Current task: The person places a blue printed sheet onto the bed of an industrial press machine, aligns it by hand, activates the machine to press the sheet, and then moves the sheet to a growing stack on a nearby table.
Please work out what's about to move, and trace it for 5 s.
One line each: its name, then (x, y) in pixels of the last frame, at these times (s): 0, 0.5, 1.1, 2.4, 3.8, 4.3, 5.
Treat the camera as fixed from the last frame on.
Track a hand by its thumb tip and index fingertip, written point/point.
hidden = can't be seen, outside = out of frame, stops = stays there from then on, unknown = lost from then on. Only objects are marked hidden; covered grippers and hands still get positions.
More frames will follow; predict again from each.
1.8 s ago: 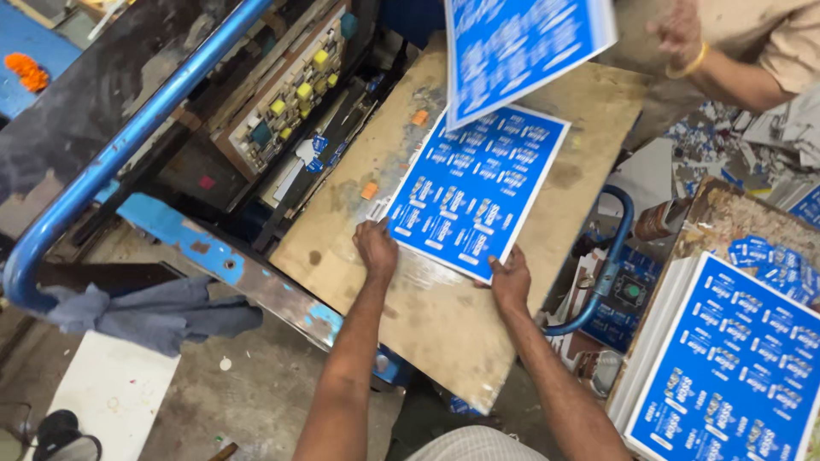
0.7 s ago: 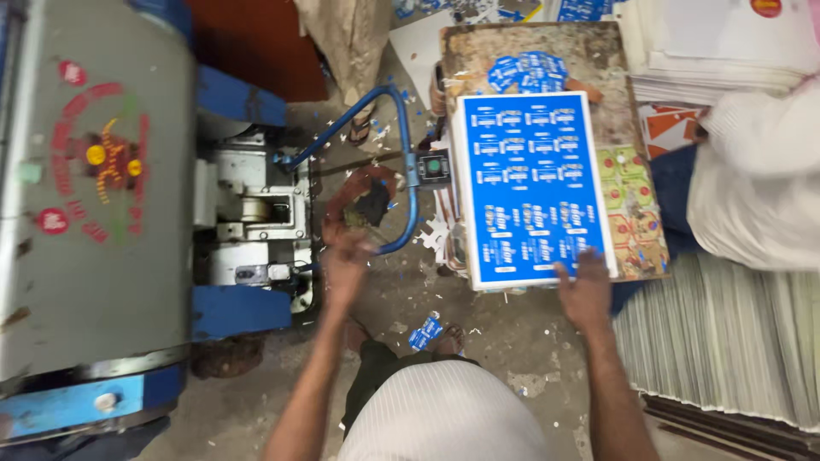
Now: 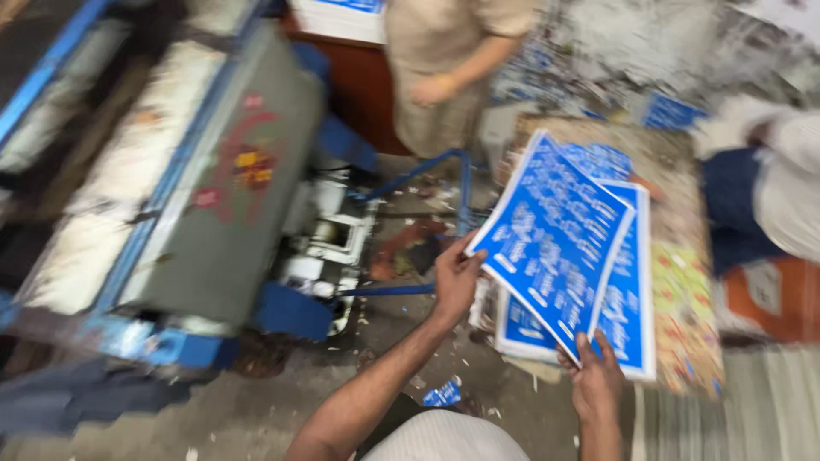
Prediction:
blue printed sheet: (553, 241) (380, 139) (304, 176) hidden hidden outside outside
blue printed sheet: (620, 301) (620, 301) (620, 301) (575, 269) (106, 91) stops
blue printed sheet: hidden hidden hidden hidden (482, 227) (577, 285) (559, 243)
left hand: (484, 253)/(480, 232) (307, 225)/(300, 207) (241, 240)/(239, 233) (513, 302)/(502, 283) (137, 226)/(139, 214) (449, 298)/(446, 286) (493, 241)/(492, 216)
right hand: (578, 337)/(591, 328) (417, 229)/(430, 210) (312, 222)/(323, 208) (595, 337)/(618, 330) (316, 247)/(314, 226) (549, 349)/(590, 343) (579, 311)/(579, 297)

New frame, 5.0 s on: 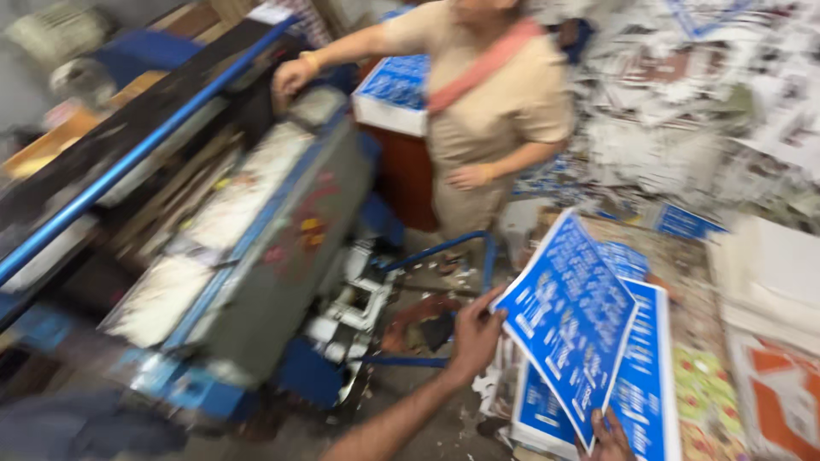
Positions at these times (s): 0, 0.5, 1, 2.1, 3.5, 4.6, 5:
blue printed sheet: (570, 320) (360, 219) (299, 229) hidden hidden hidden (370, 105)
blue printed sheet: (637, 378) (637, 378) (637, 378) (590, 341) (390, 82) stops
blue printed sheet: hidden hidden hidden hidden (486, 291) (595, 344) (536, 294)
left hand: (505, 314)/(505, 288) (306, 289)/(304, 274) (250, 301)/(250, 298) (533, 419)/(520, 380) (261, 297)/(262, 295) (527, 400)/(515, 374) (476, 311)/(476, 284)
right hand: (596, 397)/(595, 381) (396, 282)/(412, 267) (316, 279)/(328, 270) (585, 422)/(608, 418) (319, 281)/(331, 262) (584, 426)/(614, 425) (580, 399)/(577, 383)

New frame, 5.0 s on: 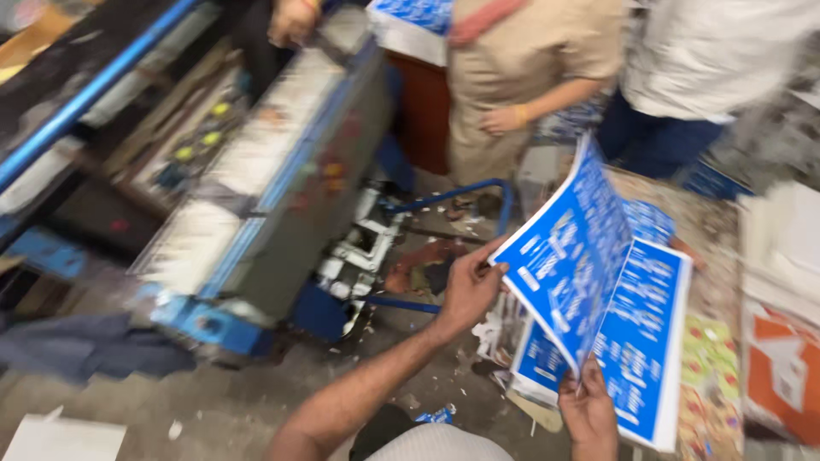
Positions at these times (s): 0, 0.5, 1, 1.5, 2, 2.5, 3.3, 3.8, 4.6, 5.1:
blue printed sheet: (573, 256) (382, 171) outside stops
blue printed sheet: (634, 339) (634, 339) (634, 339) (593, 301) (591, 298) (531, 194) (359, 179) hidden hidden (384, 11)
blue printed sheet: hidden hidden hidden hidden hidden (609, 309) (609, 309) (609, 309) (567, 298) (509, 175)
left hand: (506, 266)/(508, 239) (318, 227)/(320, 214) (275, 235)/(278, 230) (341, 226)/(343, 221) (519, 337)/(513, 317) (448, 221)/(448, 193) (287, 225)/(287, 217) (172, 174)/(175, 164) (505, 315)/(505, 303) (423, 218)/(420, 187)
right hand: (592, 363)/(591, 348) (399, 230)/(413, 214) (350, 225)/(362, 210) (573, 333)/(601, 333) (578, 369)/(596, 371) (559, 305)/(557, 294) (356, 222)/(371, 210) (442, 279)/(464, 257) (584, 366)/(612, 365) (532, 288)/(537, 266)

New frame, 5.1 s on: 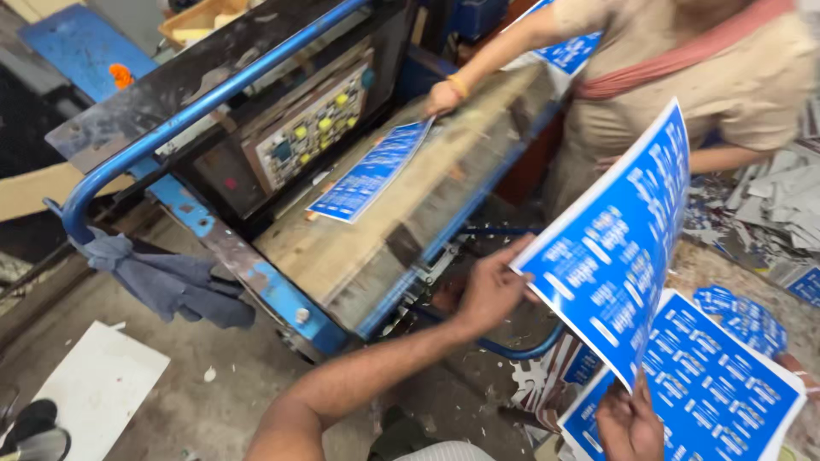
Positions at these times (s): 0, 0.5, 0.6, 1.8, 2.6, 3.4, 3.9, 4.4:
blue printed sheet: (615, 243) (448, 204) (448, 206) hidden (391, 160) hidden hidden hidden
blue printed sheet: (705, 391) (705, 391) (705, 391) (672, 393) (536, 201) (510, 53) stops
blue printed sheet: hidden hidden hidden hidden (676, 380) (676, 380) (682, 393) (685, 395)
left hand: (529, 277)/(532, 243) (364, 238)/(368, 227) (363, 232)/(368, 223) (568, 412)/(565, 380) (444, 244)/(444, 222) (313, 200)/(318, 193) (504, 327)/(508, 315) (592, 413)/(594, 388)
right hand: (627, 379)/(634, 354) (447, 263)/(468, 247) (441, 262)/(460, 249) outside (560, 305)/(567, 290) (454, 314)/(448, 303) (679, 459)/(690, 459) outside

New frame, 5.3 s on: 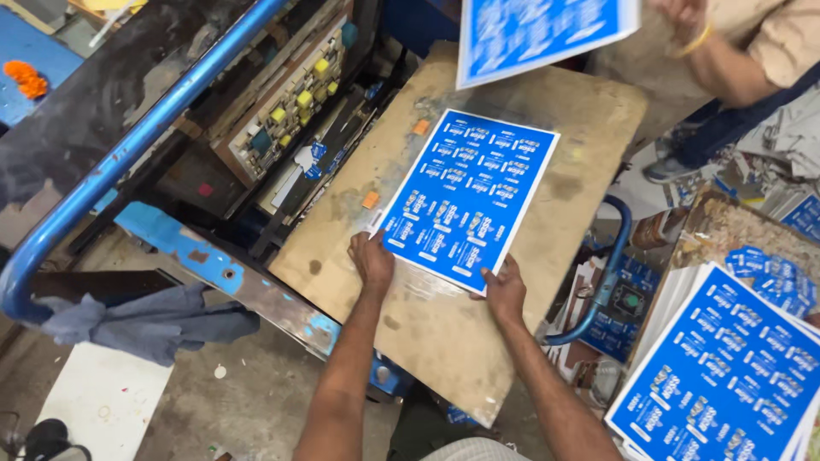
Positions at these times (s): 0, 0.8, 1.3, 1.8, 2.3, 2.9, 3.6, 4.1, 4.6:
blue printed sheet: (469, 199) hidden hidden hidden (633, 5) stops
blue printed sheet: (717, 378) (717, 378) (746, 411) (795, 423) (550, 197) (431, 180) stops
blue printed sheet: hidden hidden hidden hidden (705, 383) (705, 383) (691, 373) (708, 383) (639, 215)
left hand: (382, 245)/(385, 230) (360, 235)/(366, 225) (614, 418)/(608, 393) (690, 407)/(692, 381) (431, 238)/(433, 223) (328, 223)/(325, 219) (573, 373)/(565, 349) (659, 386)/(656, 359) (525, 269)/(522, 237)
right hand: (485, 268)/(503, 251) (624, 393)/(649, 379) outside outside (557, 282)/(570, 265) (449, 260)/(449, 247) outside outside (658, 349)/(661, 325)

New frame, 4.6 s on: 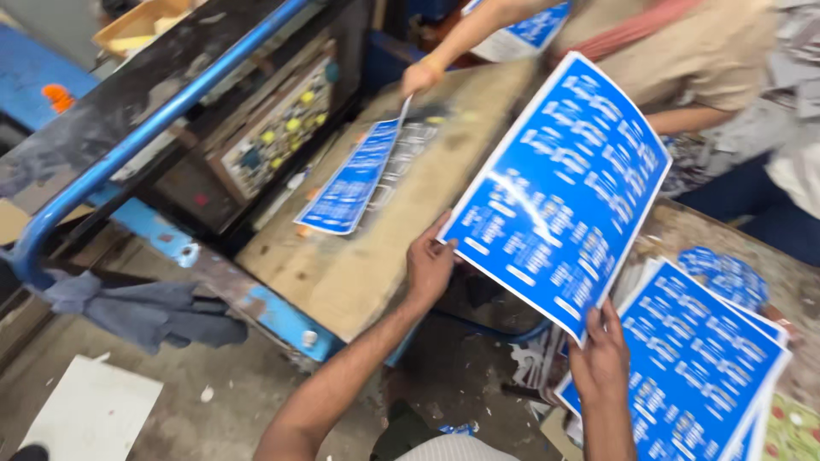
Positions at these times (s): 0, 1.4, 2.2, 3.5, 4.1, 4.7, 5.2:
blue printed sheet: (560, 192) hidden hidden hidden (497, 11) (497, 11) hidden
blue printed sheet: (685, 365) (644, 351) (656, 321) hidden hidden hidden (404, 74)
blue printed sheet: hidden hidden (668, 371) (668, 371) (597, 335) (590, 256) (437, 195)
left hand: (455, 245)/(451, 217) (479, 311)/(471, 294) (581, 308)/(585, 282) (254, 184)/(257, 173) (538, 359)/(535, 328) (530, 283)/(531, 251) (353, 235)/(354, 221)
right hand: (588, 313)/(593, 293) (624, 426)/(658, 429) (641, 418)/(643, 401) (494, 309)/(508, 286) (590, 417)/(617, 416) (609, 382)/(605, 364) (441, 243)/(459, 228)

